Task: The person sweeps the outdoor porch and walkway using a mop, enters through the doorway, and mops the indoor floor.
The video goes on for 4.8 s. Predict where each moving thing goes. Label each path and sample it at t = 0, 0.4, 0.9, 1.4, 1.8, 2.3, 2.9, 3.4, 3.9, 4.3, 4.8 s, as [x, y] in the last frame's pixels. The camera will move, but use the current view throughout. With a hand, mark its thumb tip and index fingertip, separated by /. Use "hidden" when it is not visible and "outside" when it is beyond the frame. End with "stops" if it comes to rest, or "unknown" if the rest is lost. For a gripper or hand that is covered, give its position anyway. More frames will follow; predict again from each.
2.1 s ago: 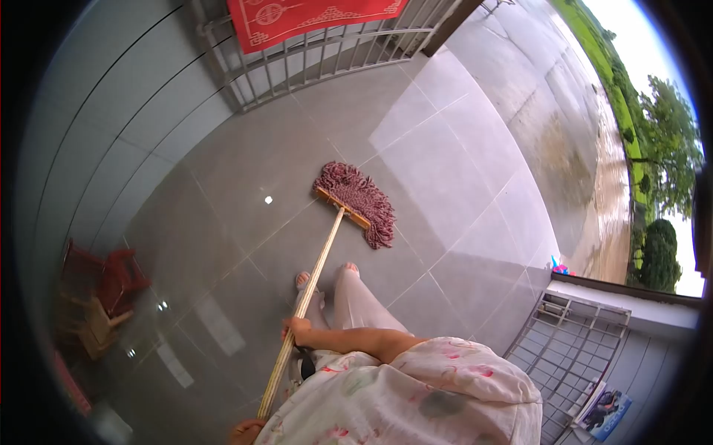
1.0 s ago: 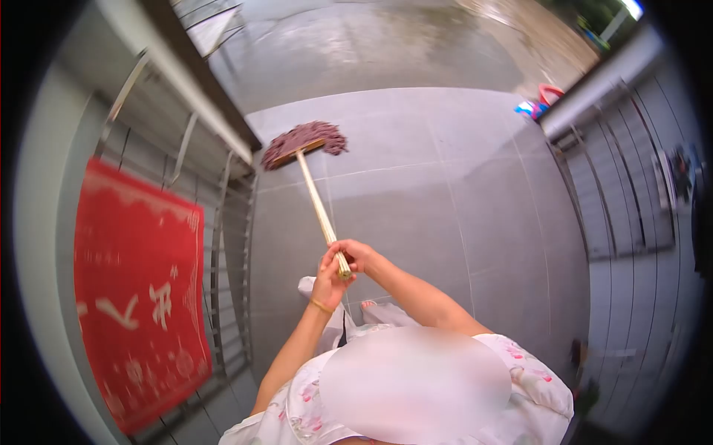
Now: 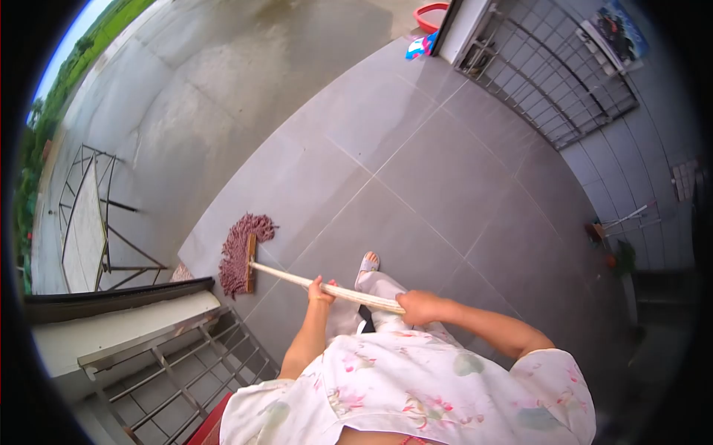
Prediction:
maroon string mop with wooden handle: [293, 278] [289, 213] [313, 97] [423, 22] outside outside outside outside outside outside [294, 29]
left hand: [319, 276]/[325, 280] [313, 221]/[314, 225] [330, 125]/[336, 130] [443, 52]/[442, 53] [484, 13]/[483, 14] [442, 18]/[440, 19] [403, 1]/[400, 0] outside outside outside [322, 33]/[323, 35]
right hand: [410, 313]/[406, 306] [399, 204]/[391, 201] [424, 58]/[416, 59] [513, 9]/[505, 6] outside outside outside outside outside outside outside

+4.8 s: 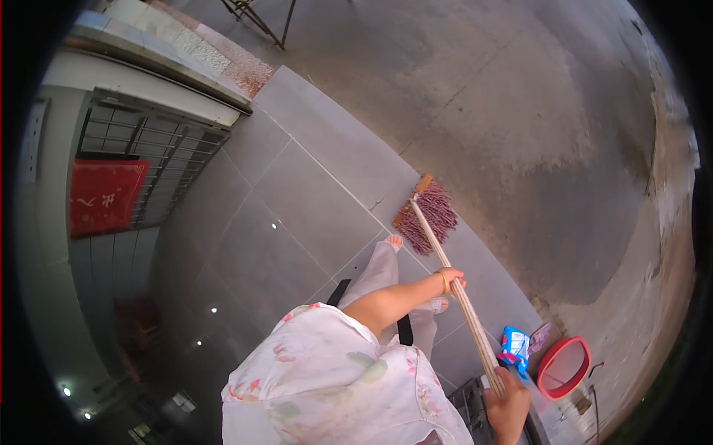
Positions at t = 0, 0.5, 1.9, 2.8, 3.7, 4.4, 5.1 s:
maroon string mop with wooden handle: [435, 244] [365, 195] [269, 51] [230, 37] [211, 26] [186, 26] [175, 30]
left hand: [462, 273]/[460, 274] [417, 233]/[415, 236] [309, 56]/[311, 59] [255, 38]/[254, 40] [234, 21]/[234, 22] [202, 19]/[202, 20] [191, 15]/[191, 15]
right hand: [489, 394]/[500, 372] [442, 328]/[448, 311] [317, 48]/[320, 41] [266, 45]/[273, 42] [225, 1]/outside [195, 2]/[197, 0] outside

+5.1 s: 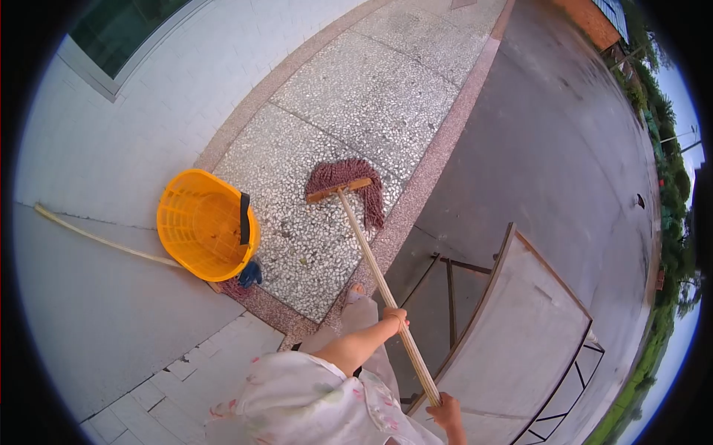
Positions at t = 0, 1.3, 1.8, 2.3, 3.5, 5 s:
maroon string mop with wooden handle: [367, 251] [233, 58] [203, 131] hidden outside outside
left hand: [404, 313]/[402, 312] [194, 106]/[206, 109] [112, 229]/[122, 235] unknown
right hand: [430, 407]/[436, 401] [251, 94]/[252, 103] [191, 188]/[191, 191] unknown

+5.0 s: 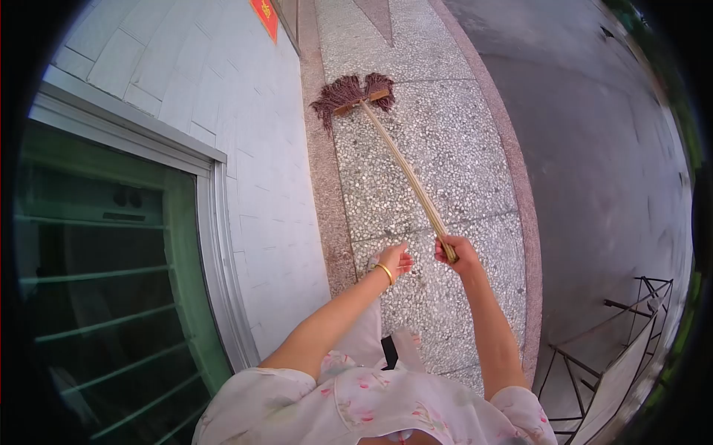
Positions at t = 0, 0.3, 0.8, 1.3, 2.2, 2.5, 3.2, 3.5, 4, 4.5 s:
maroon string mop with wooden handle: [399, 158] [440, 277] hidden hidden [446, 55] [427, 17] outside outside [383, 31] outside
left hand: [406, 243]/[405, 248] [460, 309]/[454, 311] unknown
right hand: [444, 236]/[440, 242] [468, 398]/[463, 396] unknown

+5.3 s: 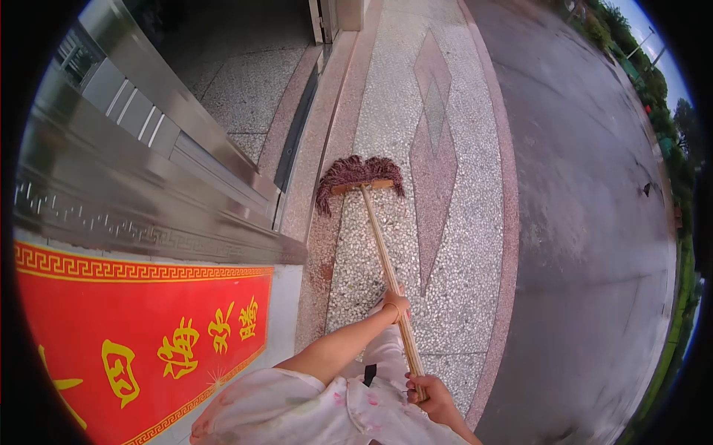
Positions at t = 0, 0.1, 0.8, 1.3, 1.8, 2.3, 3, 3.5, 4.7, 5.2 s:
maroon string mop with wooden handle: [381, 245] [385, 230] [376, 83] [377, 30] [412, 73] [451, 194] [480, 103] [492, 46] hidden [516, 104]
left hand: [408, 301]/[406, 297] [411, 283]/[409, 280] [397, 129]/[396, 134] [389, 51]/[392, 61] [431, 110]/[420, 117] [439, 273]/[436, 275] [486, 144]/[478, 149] [501, 66]/[498, 71] unknown
right hand: [414, 377]/[410, 378] [422, 357]/[416, 357] [392, 125]/[397, 126] [392, 53]/[389, 53] [439, 113]/[431, 117] [497, 228]/[485, 229] [509, 135]/[502, 139] [500, 67]/[496, 67] unknown

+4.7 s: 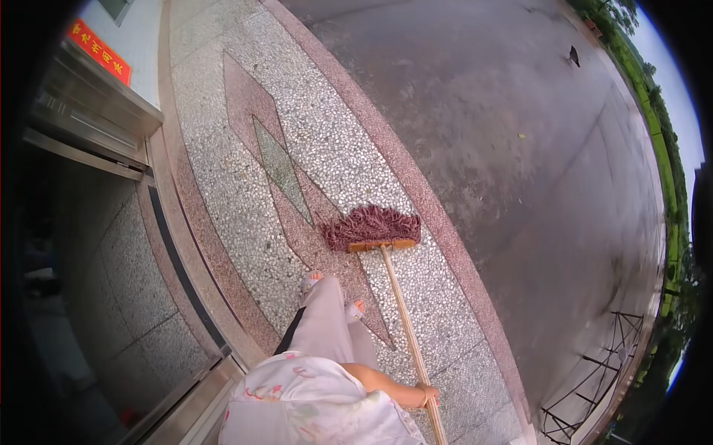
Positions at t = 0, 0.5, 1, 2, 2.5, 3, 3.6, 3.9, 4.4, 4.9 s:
maroon string mop with wooden handle: hidden [348, 145] [270, 29] [292, 96] [246, 24] [202, 8] [231, 5] [237, 5] outside [188, 52]

